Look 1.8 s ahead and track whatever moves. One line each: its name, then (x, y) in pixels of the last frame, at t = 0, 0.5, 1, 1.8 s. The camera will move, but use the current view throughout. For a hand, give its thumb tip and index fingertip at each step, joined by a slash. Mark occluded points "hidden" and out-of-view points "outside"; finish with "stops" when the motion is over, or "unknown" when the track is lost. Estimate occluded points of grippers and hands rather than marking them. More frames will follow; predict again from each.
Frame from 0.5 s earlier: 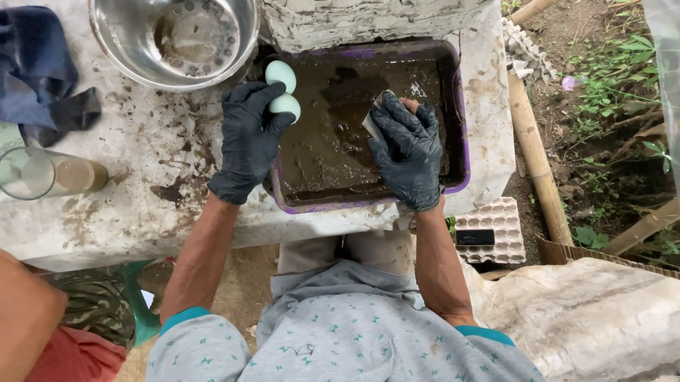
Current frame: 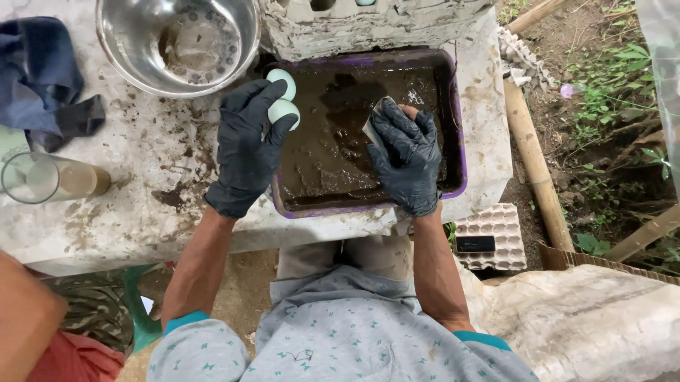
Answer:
left hand: (294, 114)/(280, 80) (336, 26)/outside outside outside

